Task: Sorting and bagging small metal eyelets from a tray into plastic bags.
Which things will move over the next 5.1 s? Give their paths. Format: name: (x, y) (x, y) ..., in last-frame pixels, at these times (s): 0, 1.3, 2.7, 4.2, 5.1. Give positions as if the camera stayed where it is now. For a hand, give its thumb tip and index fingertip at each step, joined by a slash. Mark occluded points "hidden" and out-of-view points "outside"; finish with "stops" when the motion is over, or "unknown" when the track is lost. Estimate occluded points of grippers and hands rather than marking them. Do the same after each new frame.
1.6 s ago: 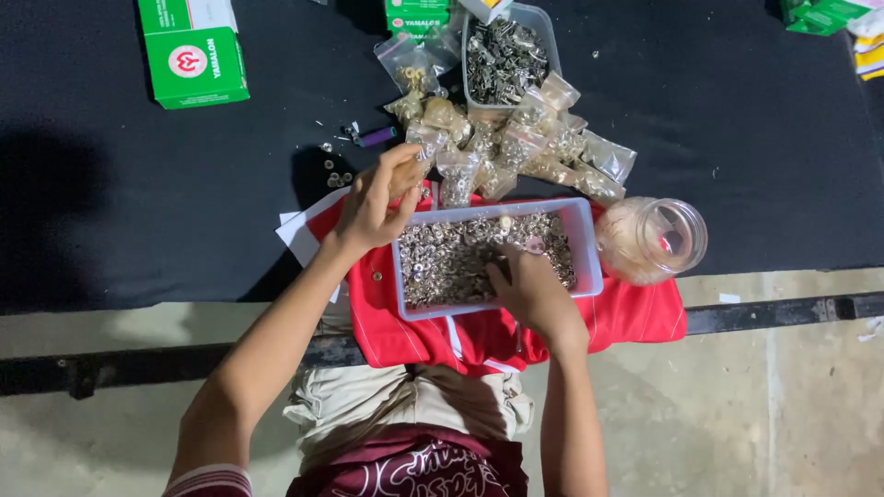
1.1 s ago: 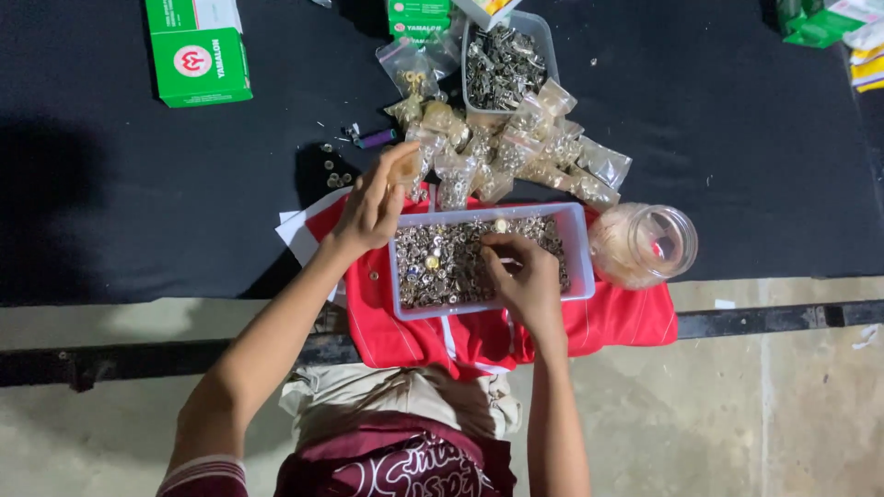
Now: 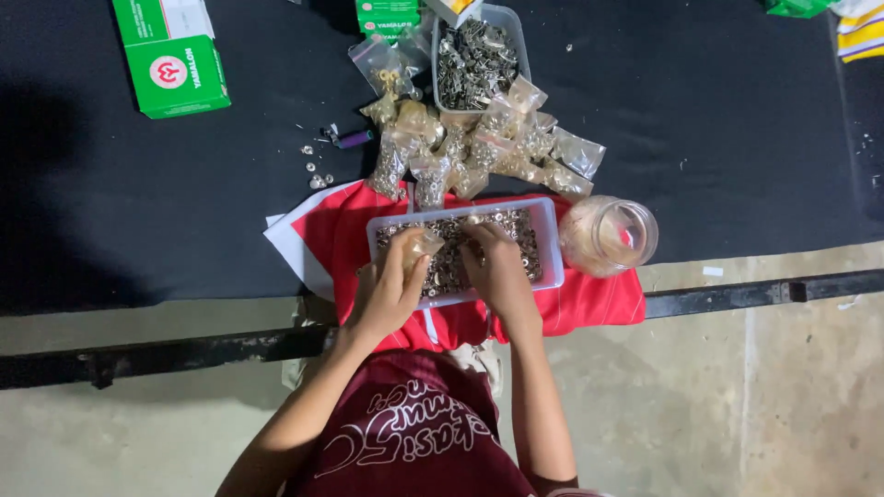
small clear zip bag with gold eyelets: (418, 248) (423, 224) (438, 249) (415, 225) (417, 222)
left hand: (426, 260)/(424, 234) (432, 234)/(427, 204) (448, 263)/(443, 228) (426, 230)/(432, 202) (431, 229)/(434, 201)
right hand: (464, 247)/(457, 228) (445, 249)/(442, 229) (464, 244)/(460, 236) (445, 254)/(439, 237) (438, 256)/(431, 243)

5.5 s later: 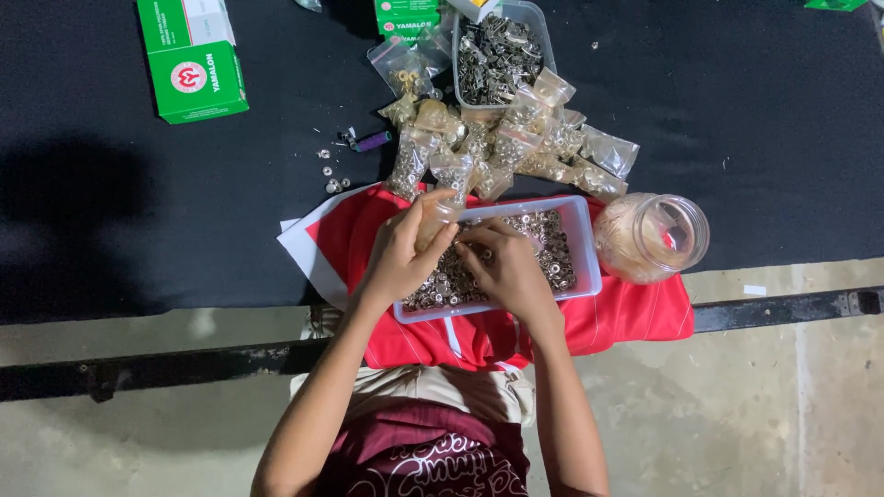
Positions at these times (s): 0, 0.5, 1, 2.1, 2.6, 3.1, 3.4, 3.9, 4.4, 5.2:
small clear zip bag with gold eyelets: (437, 221) (449, 239) (450, 246) (393, 162) (392, 162) (390, 162) (392, 164) (379, 155) (394, 156) (403, 165)
left hand: (453, 228)/(455, 197) (468, 258)/(472, 212) (455, 258)/(474, 223) (419, 163)/(414, 139) (384, 151)/(378, 134) (367, 152)/(391, 154) (367, 156)/(396, 155) (359, 149)/(380, 135) (376, 149)/(390, 128) (394, 163)/(398, 142)
right hand: (459, 249)/(455, 241) (490, 236)/(485, 235) (471, 244)/(464, 236) (472, 248)/(468, 233) (454, 260)/(451, 242) (456, 264)/(454, 239) (462, 253)/(462, 239) (432, 262)/(431, 254) (405, 291)/(402, 268) (419, 306)/(416, 299)

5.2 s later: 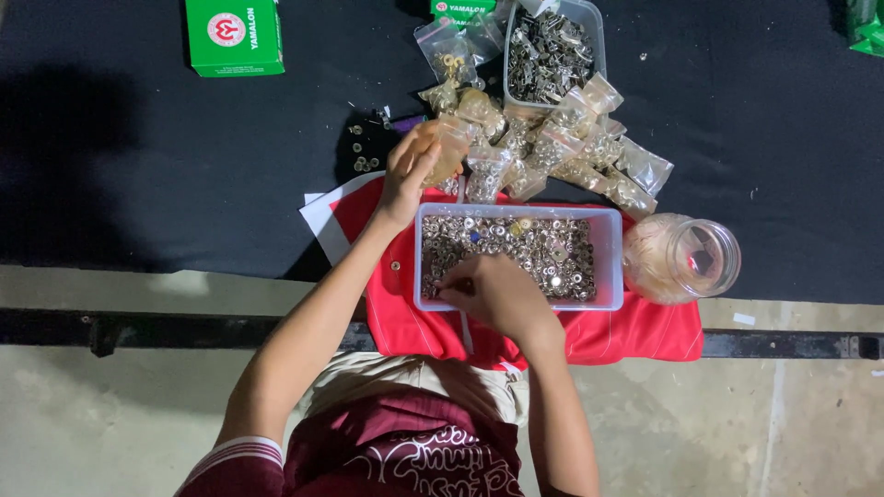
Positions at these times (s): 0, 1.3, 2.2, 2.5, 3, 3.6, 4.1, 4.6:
left hand: (437, 148)/(442, 127) (450, 157)/(453, 141) (412, 135)/(430, 118) (412, 127)/(451, 122) (421, 135)/(439, 126) (418, 127)/(463, 138) (424, 139)/(459, 138) (424, 134)/(459, 126)
right hand: (446, 298)/(442, 290) (481, 253)/(483, 244) (503, 251)/(488, 231) (544, 264)/(551, 241) (503, 252)/(501, 235) (529, 244)/(525, 227) (447, 283)/(436, 270) (536, 260)/(534, 253)

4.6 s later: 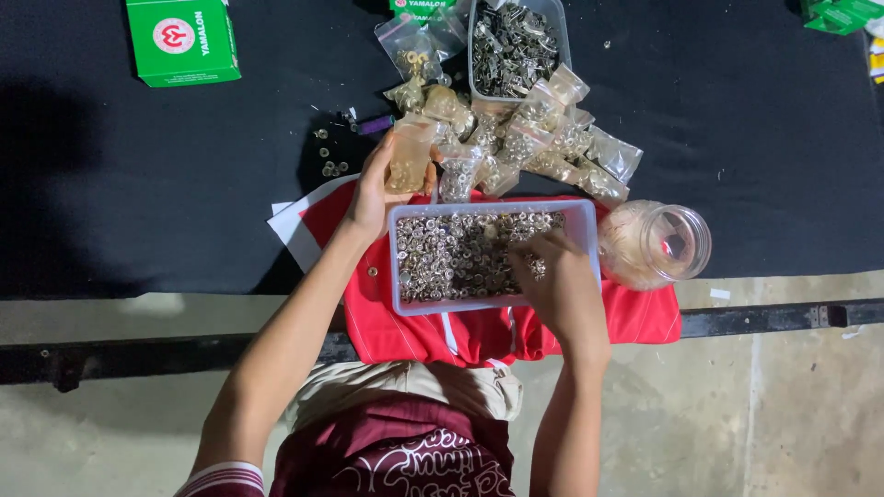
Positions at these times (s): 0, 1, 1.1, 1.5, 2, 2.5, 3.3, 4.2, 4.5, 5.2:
small clear zip bag with gold eyelets: (409, 157) (412, 159) (414, 158) (413, 160) (414, 158) (412, 166) (432, 189) (431, 199) (431, 199) (400, 153)
left hand: (389, 138)/(426, 128) (396, 143)/(426, 136) (396, 143)/(426, 137) (399, 142)/(428, 135) (397, 144)/(426, 133) (402, 148)/(414, 134) (439, 202)/(456, 184) (447, 212)/(458, 194) (451, 210)/(464, 190) (393, 143)/(410, 134)
right hand: (512, 259)/(510, 252) (427, 272)/(436, 242) (411, 283)/(435, 231) (431, 280)/(429, 258) (462, 268)/(456, 243) (410, 266)/(407, 251) (473, 229)/(478, 217) (474, 207)/(475, 187) (467, 207)/(469, 191) (432, 260)/(425, 245)

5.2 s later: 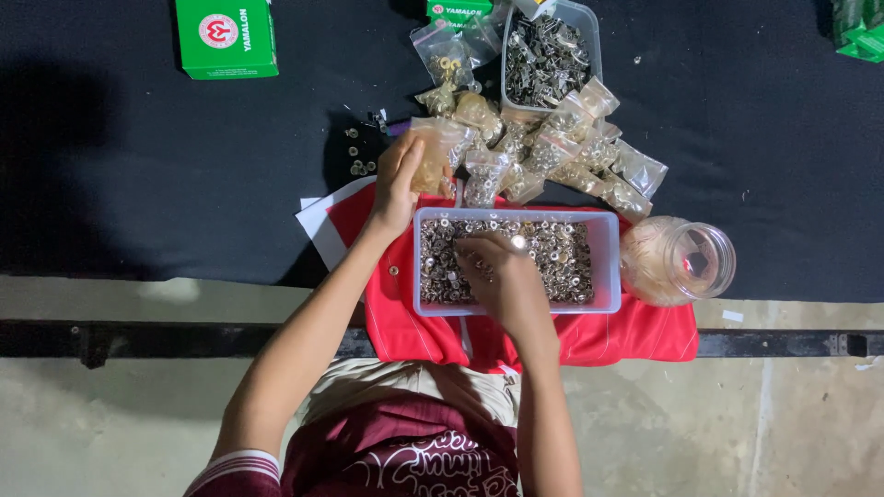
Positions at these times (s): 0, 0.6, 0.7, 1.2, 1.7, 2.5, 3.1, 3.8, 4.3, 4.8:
small clear zip bag with gold eyelets: (432, 156) (420, 142) (419, 143) (446, 162) (442, 156) (438, 149) (436, 152) (440, 166) (444, 183) (409, 148)
left hand: (427, 146)/(444, 138) (440, 146)/(431, 113) (442, 147)/(430, 109) (475, 181)/(470, 142) (467, 168)/(460, 142) (448, 159)/(453, 133) (450, 162)/(449, 135) (467, 187)/(450, 164) (465, 197)/(463, 174) (418, 138)/(422, 128)
right hand: (457, 262)/(452, 247) (473, 263)/(474, 250) (463, 255)/(465, 242) (500, 200)/(504, 198) (497, 202)/(493, 200) (469, 242)/(468, 231) (464, 242)/(460, 229) (489, 231)/(487, 224) (478, 186)/(472, 175) (427, 266)/(424, 223)

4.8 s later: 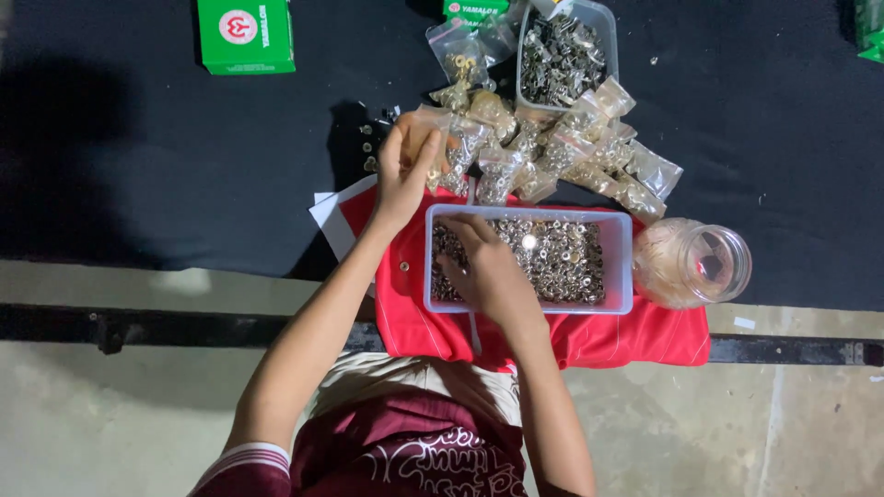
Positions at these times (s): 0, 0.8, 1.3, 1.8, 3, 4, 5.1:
small clear zip bag with gold eyelets: (425, 144) (430, 144) (434, 145) (436, 148) (453, 156) (454, 157) (464, 188)
left hand: (435, 134)/(439, 124) (435, 134)/(426, 106) (443, 137)/(435, 111) (442, 140)/(441, 114) (447, 135)/(467, 127) (444, 152)/(451, 141) (486, 202)/(492, 172)
right hand: (441, 262)/(439, 218) (489, 258)/(478, 246) (460, 257)/(459, 250) (454, 252)/(451, 239) (496, 208)/(486, 190) (442, 253)/(437, 239) (502, 200)/(494, 189)

